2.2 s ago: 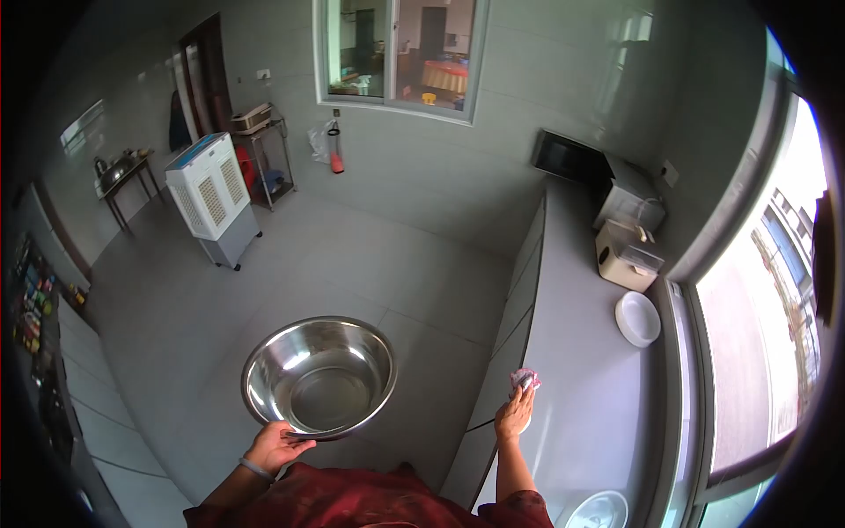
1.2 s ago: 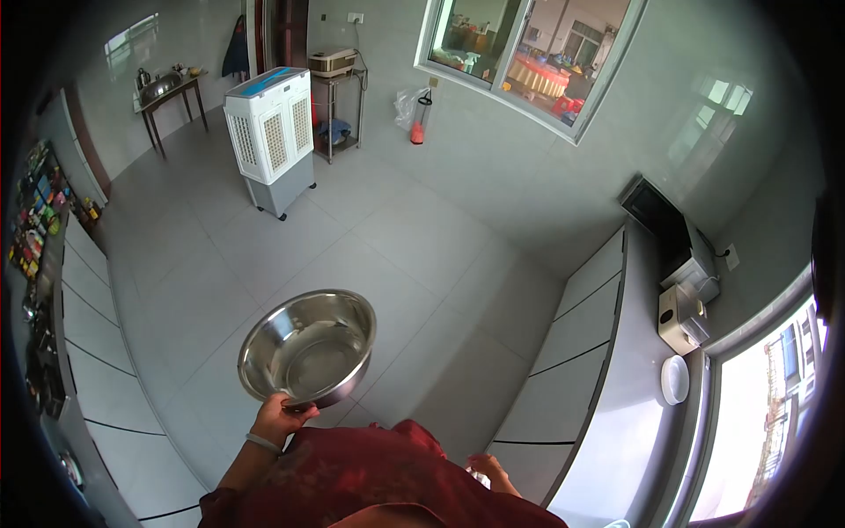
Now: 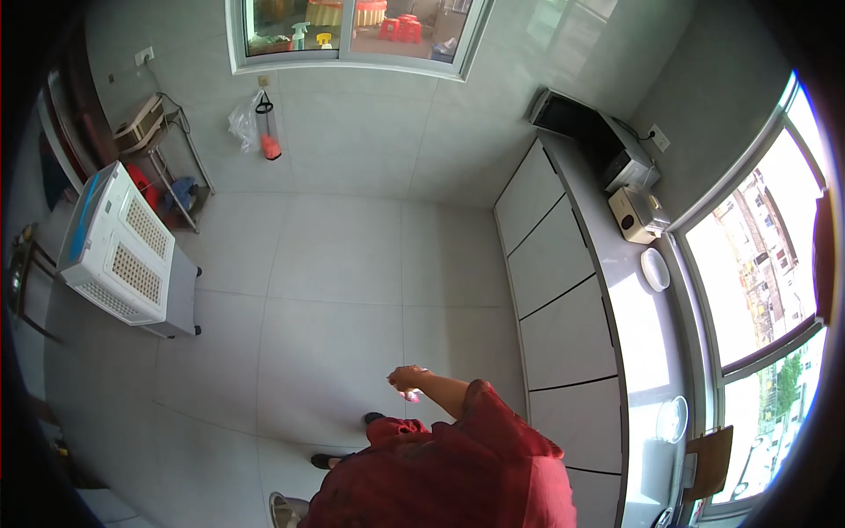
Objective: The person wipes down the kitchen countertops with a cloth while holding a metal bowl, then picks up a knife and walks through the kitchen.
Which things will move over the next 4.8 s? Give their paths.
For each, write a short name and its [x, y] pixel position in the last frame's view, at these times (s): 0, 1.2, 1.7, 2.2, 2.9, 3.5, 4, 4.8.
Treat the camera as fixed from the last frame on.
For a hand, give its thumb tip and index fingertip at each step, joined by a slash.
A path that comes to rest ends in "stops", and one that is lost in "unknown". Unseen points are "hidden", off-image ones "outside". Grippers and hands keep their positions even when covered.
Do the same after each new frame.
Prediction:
large stainless steel bowl: [287, 511] [209, 521] [200, 521] [155, 521] [146, 522] hidden hidden hidden
pink and white cloth: [409, 392] [231, 347] [154, 359] [101, 391] [62, 416] hidden hidden hidden
left hand: [296, 487]/[286, 491] [220, 521]/[223, 516] [208, 523]/[208, 515] [162, 520]/[163, 516] [139, 512]/[144, 508] outside unknown
right hand: [400, 386]/[395, 384] [234, 352]/[230, 353] [159, 361]/[159, 367] [107, 385]/[107, 387] [63, 421]/[63, 423] unknown

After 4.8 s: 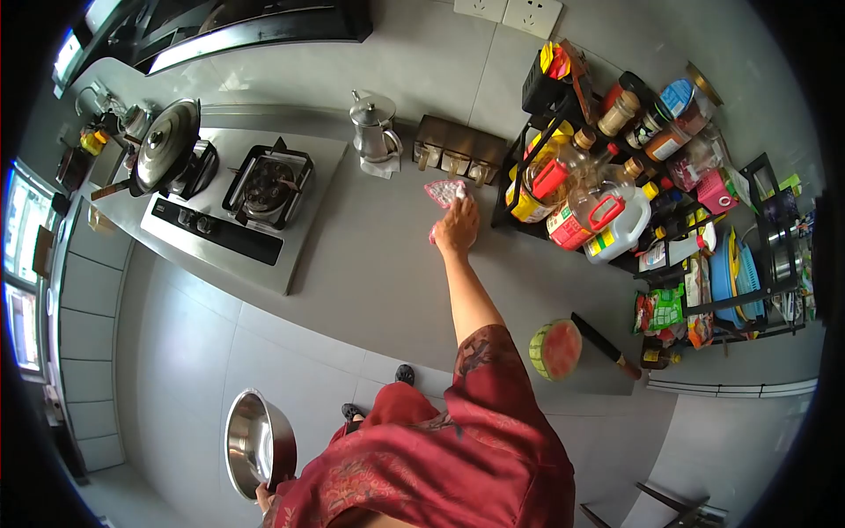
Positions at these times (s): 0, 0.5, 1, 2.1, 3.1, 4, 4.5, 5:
large stainless steel bowl: [259, 445] [273, 439] [280, 406] [270, 398] [404, 304] [411, 301] stops
pink and white cloth: [445, 201] [413, 221] [512, 257] [528, 458] [569, 463] [604, 418] [597, 354] [538, 322]
cut watermelon half: [556, 348] [556, 348] [556, 348] [556, 348] [556, 348] [555, 349] [500, 392] [467, 408]
left hand: [280, 482]/[273, 482] [284, 467]/[275, 468] [283, 440]/[273, 441] [278, 456]/[275, 460] [399, 368]/[403, 365] [560, 371]/[555, 348] [507, 418]/[500, 392] [468, 434]/[463, 410]
right hand: [447, 214]/[457, 199] [428, 239]/[423, 225] [488, 278]/[504, 264] [526, 460]/[536, 448] [573, 460]/[575, 450] [611, 425]/[611, 411] [582, 381]/[593, 358] [538, 341]/[541, 313]

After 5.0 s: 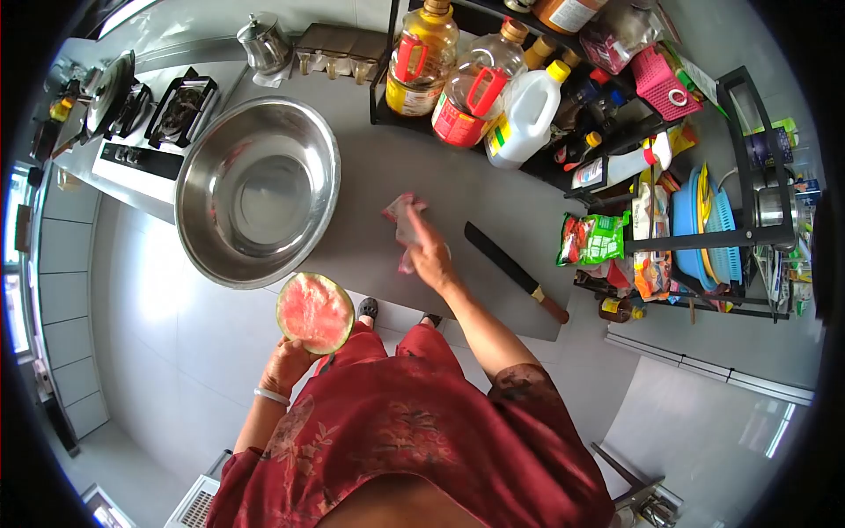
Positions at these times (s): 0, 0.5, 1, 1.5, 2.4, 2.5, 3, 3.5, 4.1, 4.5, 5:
pink and white cloth: [405, 223] [424, 262] [388, 157] [410, 278] [541, 347] [546, 347] [552, 342] [548, 363] [538, 350] [561, 345] [530, 234]
cut watermelon half: [314, 313] [318, 315] [315, 331] [337, 297] [389, 203] stops
black-bladed knife with wooden handle: [518, 273] [518, 273] [518, 273] [518, 273] [518, 273] [518, 273] [518, 273] [494, 266] [491, 259] [475, 271] [435, 307]
left hand: [297, 338]/[310, 314] [297, 343]/[313, 318] [297, 357]/[305, 333] [313, 327]/[329, 298] [372, 230]/[391, 218] [376, 234]/[394, 223] [477, 286]/[485, 289] [532, 315]/[526, 322] [525, 304]/[522, 304] [504, 323]/[497, 324] [436, 384]/[427, 389]
right hand: [407, 248]/[407, 213] [443, 274]/[435, 254] [377, 165]/[390, 139] [416, 312]/[400, 289] [550, 356]/[563, 330] [561, 352]/[579, 328] [567, 343]/[570, 321] [557, 365]/[552, 337] [552, 352]/[546, 326] [582, 343]/[579, 318] [517, 252]/[541, 232]

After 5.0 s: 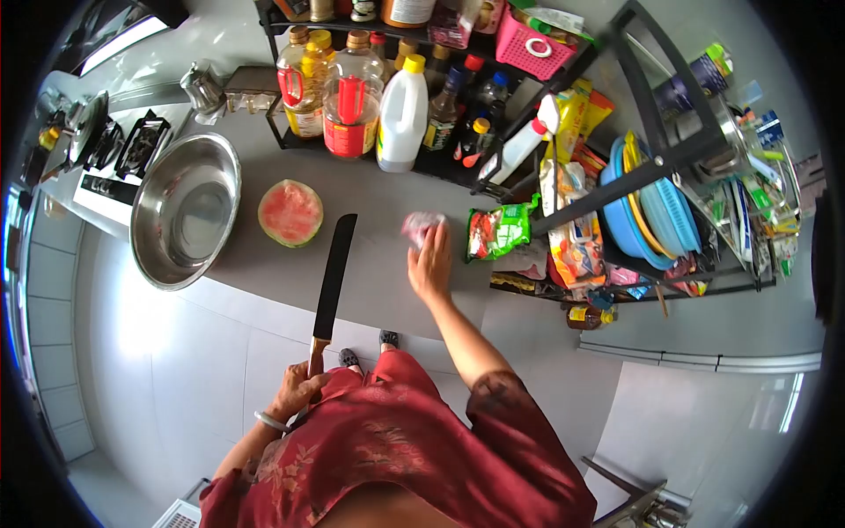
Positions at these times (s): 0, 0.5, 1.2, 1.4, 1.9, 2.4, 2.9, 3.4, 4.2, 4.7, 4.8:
pink and white cloth: [424, 230] [341, 179] [423, 234] [332, 277] [350, 273] [290, 308] [466, 335] [468, 336] [476, 388] [373, 345] [333, 347]
black-bladed knife with wooden handle: [327, 304] [285, 334] [275, 335] [270, 341] [238, 359] [237, 359] [334, 303] [401, 254] [387, 263] [235, 289] [190, 304]
left hand: [328, 377]/[321, 383] [306, 403]/[298, 411] [298, 410]/[297, 414] [296, 415]/[291, 423] [272, 427]/[269, 433] [269, 429]/[266, 436] [335, 378]/[331, 387] [405, 310]/[398, 315] [363, 326]/[360, 312] [237, 383]/[234, 365] [205, 398]/[200, 376]
right hand: [413, 249]/[435, 227] [336, 198]/[338, 176] [427, 237]/[428, 222] [339, 289]/[327, 273] [352, 292]/[343, 268] [308, 319]/[302, 323] [476, 339]/[466, 340] [481, 351]/[468, 342] [482, 390]/[488, 372] [377, 344]/[370, 318] [335, 345]/[325, 320]

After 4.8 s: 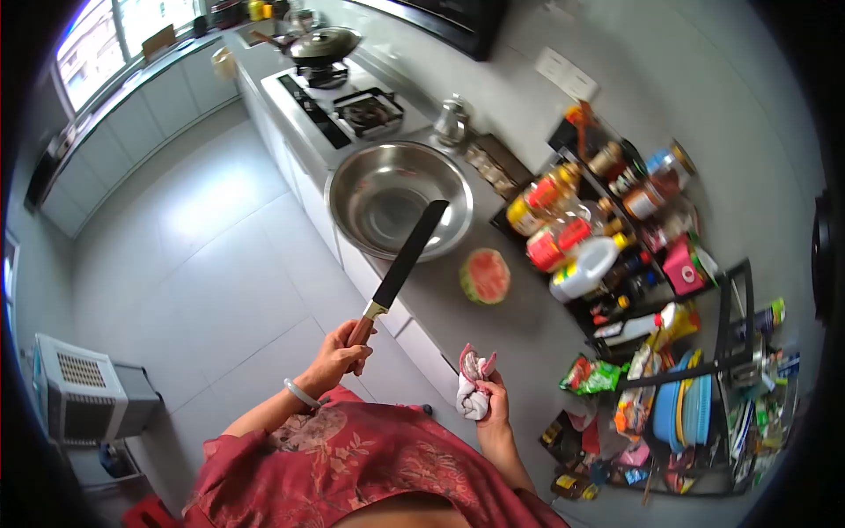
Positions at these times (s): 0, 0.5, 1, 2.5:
pink and white cloth: [474, 384] [300, 294] [232, 208] [212, 55]
black-bladed knife with wooden handle: [397, 275] [181, 241] [133, 220] [168, 64]
left hand: [370, 352]/[374, 332] [189, 293]/[189, 283] [143, 238]/[142, 239] [165, 70]/[165, 72]
right hand: [479, 384]/[481, 363] [302, 292]/[301, 276] [233, 204]/[231, 198] [214, 52]/[213, 53]

